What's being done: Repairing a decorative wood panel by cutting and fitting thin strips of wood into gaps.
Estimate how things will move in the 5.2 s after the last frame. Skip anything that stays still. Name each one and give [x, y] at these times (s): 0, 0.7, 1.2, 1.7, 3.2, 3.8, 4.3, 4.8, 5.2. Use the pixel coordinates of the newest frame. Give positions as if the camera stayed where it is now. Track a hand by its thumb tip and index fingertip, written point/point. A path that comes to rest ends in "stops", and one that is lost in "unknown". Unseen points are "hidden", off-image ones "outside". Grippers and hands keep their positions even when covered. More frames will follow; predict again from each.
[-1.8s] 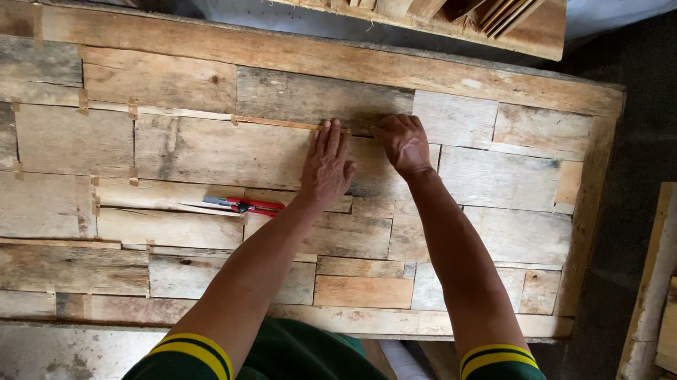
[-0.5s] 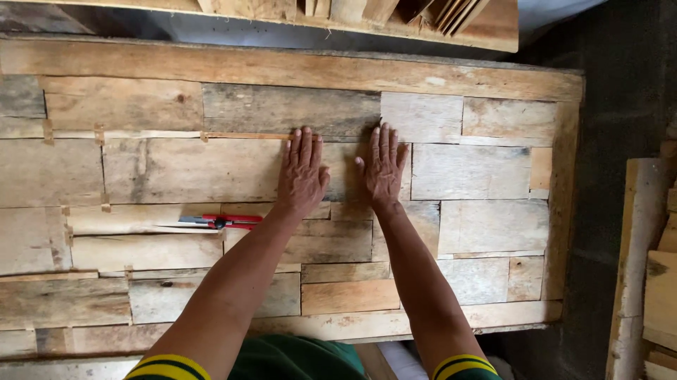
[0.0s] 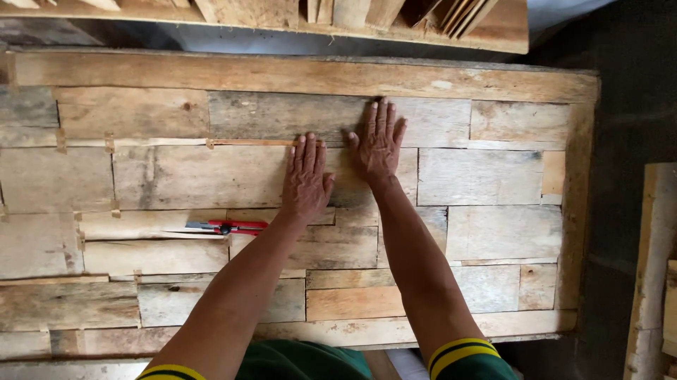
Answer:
red utility knife: [227, 227] [227, 227] [227, 227] [227, 227] [227, 227] [219, 216] [254, 203] stops
left hand: [334, 175]/[320, 141] [334, 180]/[312, 141] [330, 176]/[313, 141] [324, 173]/[306, 139] [109, 379]/[109, 376] [142, 332]/[133, 315] [230, 253]/[219, 222] [221, 247]/[225, 219] [219, 249]/[223, 220]
right hand: [351, 132]/[376, 103] [347, 132]/[378, 102] [352, 129]/[379, 102] [393, 129]/[416, 103] [246, 257]/[245, 238] [258, 213]/[248, 212] [251, 212]/[250, 209] stops

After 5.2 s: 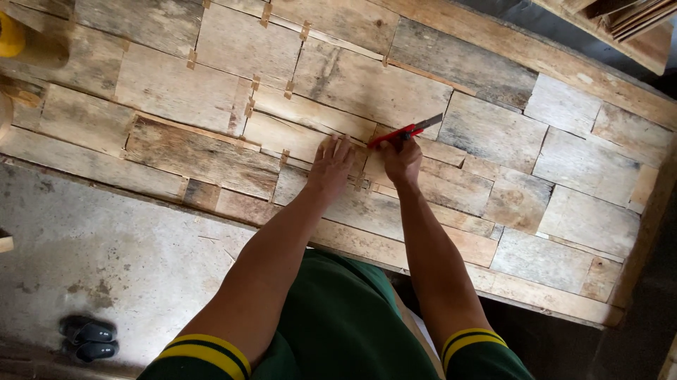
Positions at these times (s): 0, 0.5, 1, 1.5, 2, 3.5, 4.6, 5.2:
red utility knife: [406, 131] [394, 151] [398, 157] [395, 162] [403, 122] [425, 31] [419, 33] [316, 56]
left hand: [341, 170]/[352, 146] [342, 176]/[354, 144] [347, 182]/[353, 148] [355, 190]/[353, 146] [356, 189]/[351, 143] [363, 191]/[354, 141] [366, 189]/[353, 140] [274, 179]/[233, 154]
right hand: [385, 143]/[388, 142] [378, 168]/[375, 167] [380, 174]/[373, 177] [385, 176]/[381, 180] [382, 133]/[379, 132] [400, 48]/[409, 48] [398, 55]/[406, 51] [303, 76]/[309, 72]

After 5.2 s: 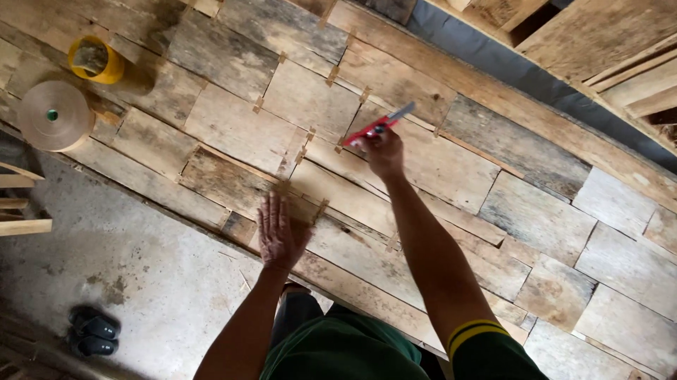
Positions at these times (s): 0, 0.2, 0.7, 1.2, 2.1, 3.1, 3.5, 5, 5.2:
red utility knife: [378, 126] [366, 122] [365, 120] [360, 120] [368, 120] [299, 199] stops
left hand: [312, 226]/[282, 197] [306, 225]/[274, 196] [300, 223]/[267, 192] [299, 219]/[278, 189] [300, 212]/[287, 182] [293, 206]/[279, 181] stops
right hand: [360, 137]/[366, 135] [347, 136]/[355, 134] [345, 136]/[354, 133] [342, 136]/[351, 133] [346, 133]/[353, 126] [321, 226]/[306, 194] stops

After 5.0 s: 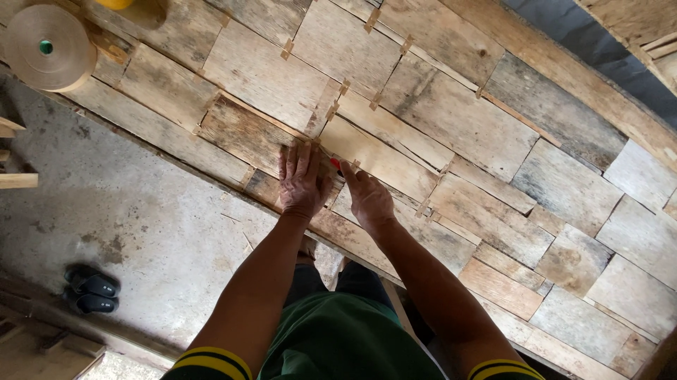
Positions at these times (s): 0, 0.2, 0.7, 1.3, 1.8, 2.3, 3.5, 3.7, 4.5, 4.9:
red utility knife: [337, 166] [338, 166] [339, 165] [347, 169] [359, 174] [389, 208] [367, 205] [367, 204] [344, 170] [337, 163]
left hand: [330, 173]/[316, 145] [330, 172]/[316, 145] [330, 174]/[317, 145] [330, 172]/[315, 146] [328, 172]/[316, 147] [325, 149]/[330, 146] [339, 168]/[333, 134] [336, 170]/[328, 137] [333, 169]/[320, 139] [332, 167]/[318, 137]
right hand: [357, 192]/[346, 160] [357, 192]/[345, 160] [359, 193]/[348, 161] [370, 193]/[355, 165] [382, 198]/[366, 170] [398, 227]/[397, 201] [376, 226]/[377, 201] [377, 226]/[377, 200] [362, 195]/[353, 166] [355, 193]/[346, 158]

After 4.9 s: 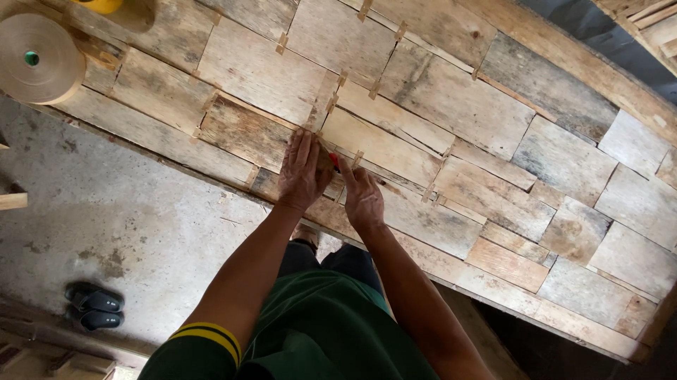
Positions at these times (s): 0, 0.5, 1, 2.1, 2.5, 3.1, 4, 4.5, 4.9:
red utility knife: [334, 160] [333, 159] [335, 160] [384, 183] [385, 194] [396, 174] [408, 168] [408, 168] [408, 163]
left hand: [329, 164]/[313, 136] [328, 163]/[313, 138] [323, 165]/[313, 139] [329, 134]/[328, 141] [329, 140]/[327, 143] [320, 133]/[320, 134] [314, 161]/[316, 136] [317, 165]/[314, 137] [324, 168]/[320, 134]
right hand: [355, 188]/[342, 154] [356, 192]/[342, 157] [356, 188]/[343, 156] [399, 200]/[392, 178] [398, 214]/[393, 189] [404, 201]/[405, 175] [331, 147]/[330, 141] [364, 148]/[359, 149] [392, 174]/[408, 153]

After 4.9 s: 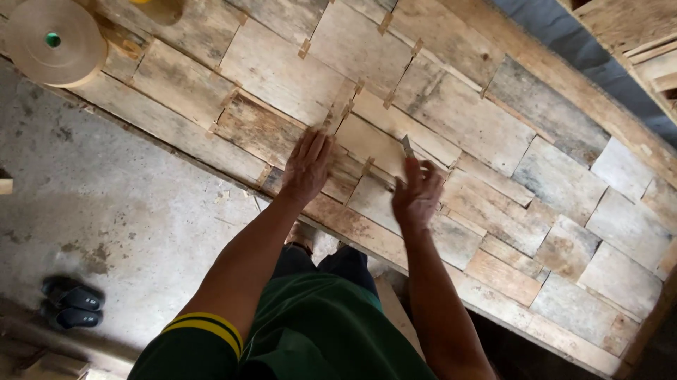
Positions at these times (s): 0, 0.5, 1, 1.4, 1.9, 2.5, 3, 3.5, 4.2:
red utility knife: [414, 169] [377, 167] [356, 159] [358, 157] [357, 156] [343, 162] [355, 178] [376, 215] [388, 224]
left hand: [330, 170]/[329, 136] [327, 162]/[327, 135] [324, 160]/[327, 135] [324, 162]/[326, 135] [324, 162]/[325, 135] [326, 158]/[323, 134] [328, 158]/[324, 135] [327, 159]/[319, 136] [355, 163]/[346, 122]
right hand: [397, 179]/[413, 160] [382, 174]/[374, 160] [363, 167]/[359, 154] [366, 164]/[361, 152] [366, 164]/[360, 157] [353, 177]/[353, 155] [358, 190]/[361, 169] [375, 226]/[378, 205] [383, 234]/[393, 216]

